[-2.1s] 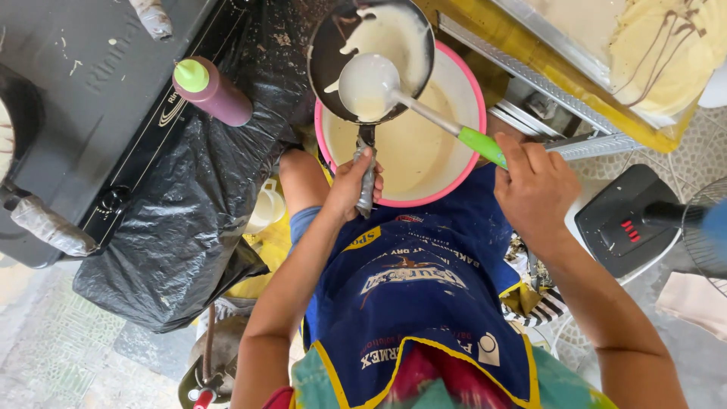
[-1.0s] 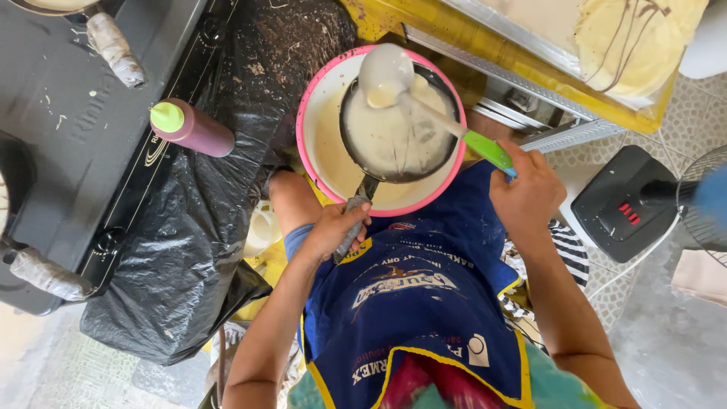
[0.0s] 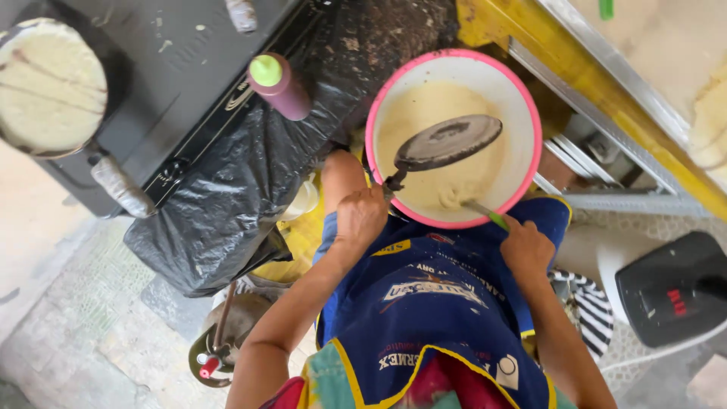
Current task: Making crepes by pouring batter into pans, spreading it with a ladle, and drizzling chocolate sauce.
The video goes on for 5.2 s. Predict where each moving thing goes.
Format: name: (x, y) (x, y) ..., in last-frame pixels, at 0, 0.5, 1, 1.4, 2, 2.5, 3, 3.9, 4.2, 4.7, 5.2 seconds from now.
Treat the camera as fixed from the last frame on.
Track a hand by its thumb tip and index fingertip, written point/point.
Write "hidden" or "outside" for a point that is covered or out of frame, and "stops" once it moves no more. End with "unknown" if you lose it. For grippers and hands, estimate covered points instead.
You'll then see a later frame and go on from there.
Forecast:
black frying pan with wrapped handle: (448, 143) (470, 132) (437, 80) outside outside stops
black frying pan with wrapped handle: outside outside outside outside outside outside outside (252, 132) (443, 148) (467, 144) (126, 111)
ladle with green handle: (475, 207) (494, 219) stops
chocolate sauce squeeze bottle with green cap: (281, 87) (281, 87) (281, 87) (281, 87) (281, 87) (281, 87) (281, 87) (385, 93) (513, 184) (557, 205) (370, 102)
left hand: (383, 195)/(375, 198) (402, 195)/(385, 195) (387, 158)/(378, 176) outside (346, 69)/(395, 75) (409, 159)/(432, 179) (538, 165)/(521, 119) (295, 237)/(298, 244) (403, 228)/(397, 237) (420, 225)/(417, 233) (280, 225)/(276, 224)
right hand: (513, 235)/(505, 219) (346, 86)/(345, 93) outside outside outside outside (607, 90)/(567, 107) (354, 109)/(378, 61) (479, 196)/(494, 149) (507, 206)/(540, 162) (356, 131)/(377, 74)

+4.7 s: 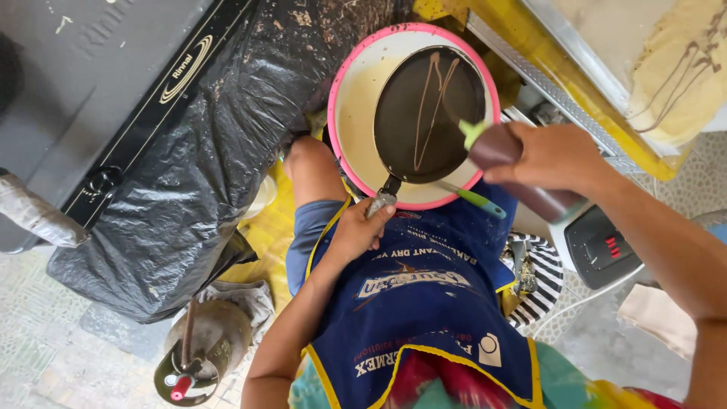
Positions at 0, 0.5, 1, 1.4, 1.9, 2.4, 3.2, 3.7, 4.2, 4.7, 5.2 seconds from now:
black frying pan with wrapped handle: (429, 115) outside (249, 81) (417, 121) (419, 108) (403, 81) (457, 88) (486, 123) (506, 132) (443, 103) (429, 140)
ladle with green handle: (463, 194) (463, 194) (465, 179) (466, 166) (499, 151) (477, 96) (471, 123) (516, 112) (508, 120) (503, 127) (453, 187)
chocolate sauce squeeze bottle with green cap: (525, 170) (325, 75) (274, 68) (233, 62) stops
left hand: (390, 205)/(387, 214) (239, 228)/(233, 227) (299, 224)/(292, 227) (361, 197)/(349, 203) (354, 168)/(341, 161) (354, 148)/(353, 174) (394, 157)/(397, 175) (402, 196)/(395, 203) (409, 204)/(402, 213) (376, 185)/(362, 182) (367, 193)/(364, 179)
right hand: (479, 177)/(504, 128) (311, 109)/(326, 42) (363, 154)/(366, 124) (492, 174)/(491, 176) (561, 180)/(552, 156) (541, 155)/(539, 130) (538, 183)/(531, 158) (553, 183)/(564, 156) (548, 189)/(559, 164) (536, 186)/(546, 167) (483, 204)/(474, 193)

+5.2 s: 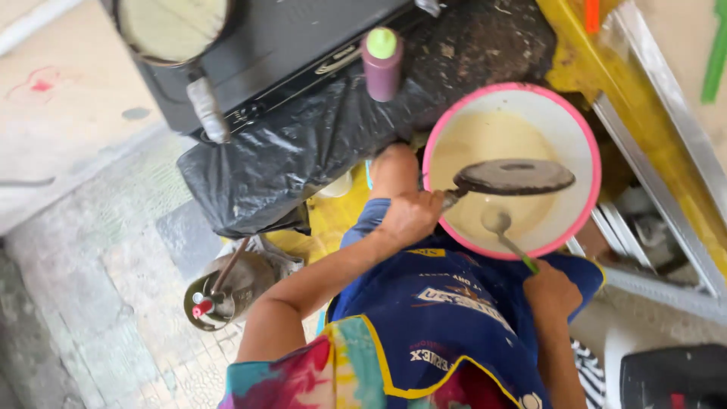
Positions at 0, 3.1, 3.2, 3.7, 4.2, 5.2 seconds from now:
black frying pan with wrapped handle: (515, 177) hidden hidden (180, 23) stops
black frying pan with batter-crusted rim: (173, 20) hidden hidden (356, 33) (261, 105) (526, 207)
ladle with green handle: (513, 248) (523, 264) stops
chocolate sauce squeeze bottle with green cap: (382, 64) (382, 64) (382, 64) (381, 68) (381, 72) (606, 269)
right hand: (538, 275)/(532, 263) outside outside (468, 175)/(450, 167) (367, 86)/(397, 46) (553, 264)/(604, 254)

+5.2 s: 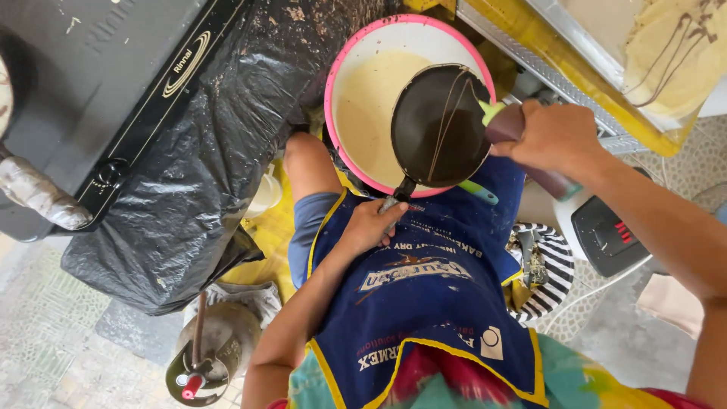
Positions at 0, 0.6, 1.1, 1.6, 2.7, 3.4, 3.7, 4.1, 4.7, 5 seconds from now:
black frying pan with batter-crusted rim: (443, 125) (183, 85) (219, 93) (383, 98) (371, 57) (434, 62) (443, 110) (458, 97) (469, 89) (462, 86)
ladle with green handle: (471, 189) (471, 189) (469, 168) (466, 147) (477, 56) (469, 96) (474, 113) (527, 92) (506, 70) (479, 102)
chocolate sauce squeeze bottle with green cap: (528, 148) (360, 44) (299, 44) (242, 44) stops
left hand: (405, 206)/(394, 222) (277, 226)/(281, 249) (285, 228)/(284, 247) (347, 189)/(327, 200) (341, 137)/(345, 160) (390, 133)/(393, 157) (401, 159)/(390, 175) (401, 188)/(393, 194) (417, 193)/(414, 200) (407, 190)/(403, 198)
right hand: (484, 166)/(521, 135) (338, 56)/(362, 1) (321, 114)/(324, 79) (497, 155)/(497, 157) (541, 114)/(535, 84) (535, 151)/(528, 124) (518, 163)/(520, 138) (562, 164)/(572, 132) (555, 143)/(555, 111) (539, 158)/(538, 131)

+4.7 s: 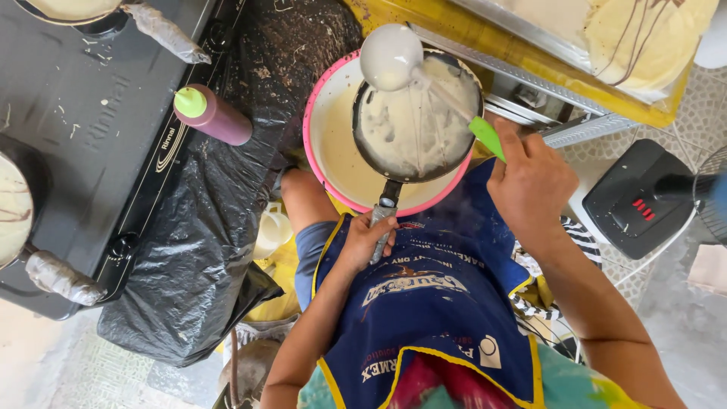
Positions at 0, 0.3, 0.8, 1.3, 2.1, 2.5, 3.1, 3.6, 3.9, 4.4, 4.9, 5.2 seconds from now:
black frying pan with wrapped handle: (70, 8) (70, 8) (70, 8) (70, 8) (70, 8) outside outside outside outside outside (136, 66) (70, 248)
black frying pan with batter-crusted rim: (417, 116) (408, 115) (382, 118) (382, 118) (371, 107) (342, 57) outside outside stops
ladle with green handle: (441, 95) (425, 128) (468, 98) (445, 175) (454, 191) stops
left hand: (395, 218)/(395, 224) (383, 217)/(383, 224) (362, 206)/(349, 221) (332, 199)/(314, 186) (356, 192)/(339, 186) (338, 152)/(339, 170) outside/(187, 5) (306, 85)/(348, 90) (351, 155)/(378, 164) (417, 134)/(421, 137) (332, 196)/(317, 176) (230, 306)/(230, 307)
right hand: (507, 152)/(496, 124) (495, 168)/(484, 145) (512, 155)/(521, 125) (474, 196)/(468, 182) (331, 125)/(322, 111) outside/(125, 14) (534, 5)/(486, 4) (708, 12)/outside (679, 28)/outside outside (324, 152)/(325, 179) (221, 151)/(221, 81)

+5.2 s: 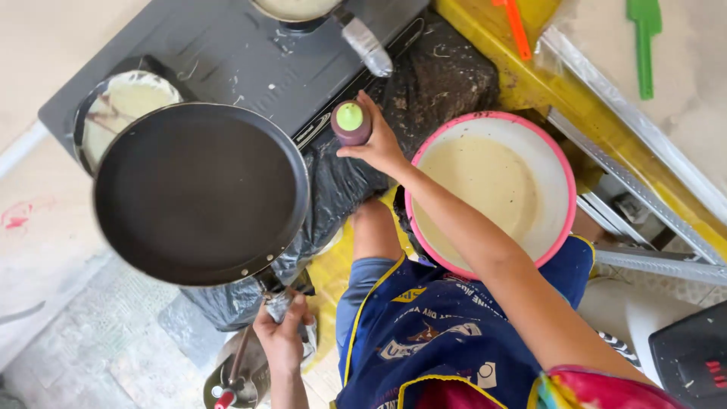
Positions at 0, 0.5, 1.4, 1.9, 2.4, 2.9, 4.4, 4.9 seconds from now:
black frying pan with wrapped handle: (201, 193) (433, 192) (483, 186) (232, 180) (365, 163) (406, 158) (472, 162) (506, 151)
ladle with green handle: (523, 269) (523, 269) (523, 269) (523, 269) (523, 269) (524, 273) (571, 187) (560, 213)
chocolate sauce squeeze bottle with green cap: (351, 123) (526, 235) (592, 220) (364, 123) hidden hidden (368, 128) (368, 128)
left hand: (301, 297)/(299, 297) (405, 275)/(401, 289) (432, 277)/(423, 293) (309, 300)/(313, 309) (375, 289)/(375, 295) (403, 283)/(402, 296) (429, 216)/(429, 239) (472, 226)/(474, 246)
right hand: (340, 153)/(367, 95) (482, 246)/(507, 195) (553, 213)/(588, 184) (351, 145)/(375, 106) (553, 220)/(579, 213) (534, 243)/(558, 233) (623, 240)/(625, 218) (625, 277)/(615, 251)

